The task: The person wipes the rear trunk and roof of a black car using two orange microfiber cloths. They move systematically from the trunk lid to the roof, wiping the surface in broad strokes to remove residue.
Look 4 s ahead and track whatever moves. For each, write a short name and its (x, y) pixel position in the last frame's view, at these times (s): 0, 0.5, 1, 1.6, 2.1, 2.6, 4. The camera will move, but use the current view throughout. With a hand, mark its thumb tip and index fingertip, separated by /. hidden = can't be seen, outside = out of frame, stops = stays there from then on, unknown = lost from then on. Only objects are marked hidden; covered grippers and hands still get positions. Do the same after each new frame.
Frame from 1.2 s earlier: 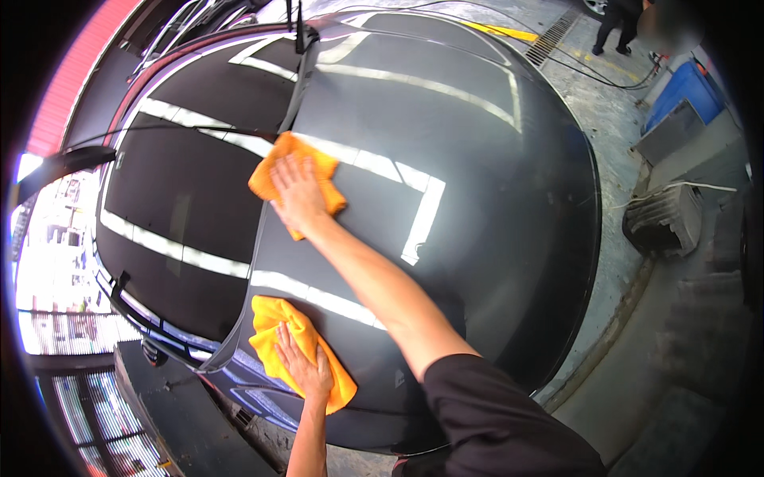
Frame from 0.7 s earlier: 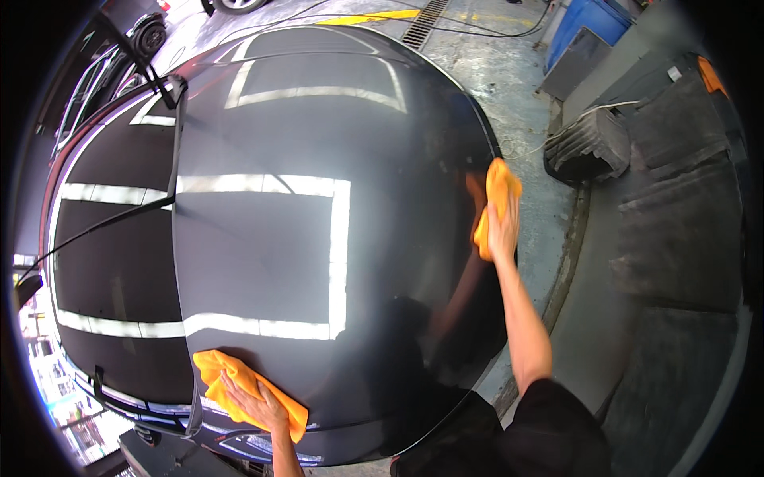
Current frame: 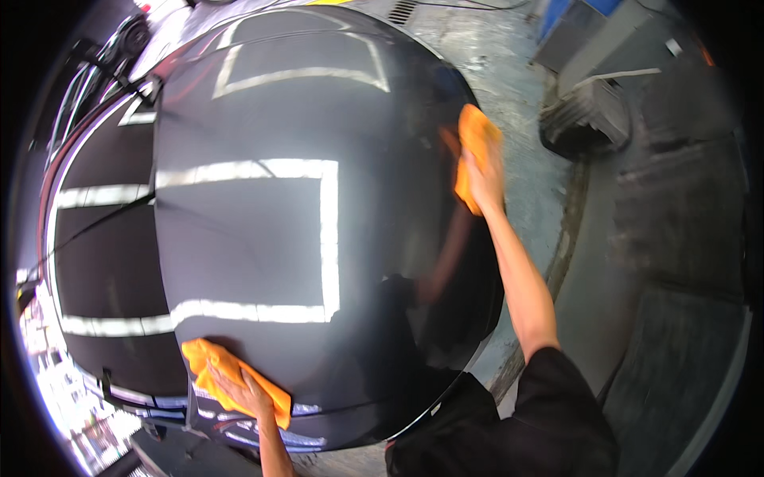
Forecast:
orange microfiber cloth: (477, 157) (496, 269) (504, 267) (508, 288) (503, 284) (478, 294) (436, 321)
yellow-orange microfiber cloth: (234, 382) (420, 172) (179, 288) (487, 240) (314, 317) (214, 402) (372, 430)
left hand: (242, 369)/(213, 362) (456, 192)/(431, 152) (188, 269)/(171, 268) (500, 257)/(503, 227) (323, 332)/(296, 326) (229, 385)/(213, 384) (395, 422)/(374, 421)
right hand: (464, 153)/(485, 134) (490, 272)/(514, 253) (498, 266)/(519, 255) (506, 286)/(515, 276) (498, 285)/(515, 267) (465, 301)/(490, 273) (411, 330)/(448, 295)

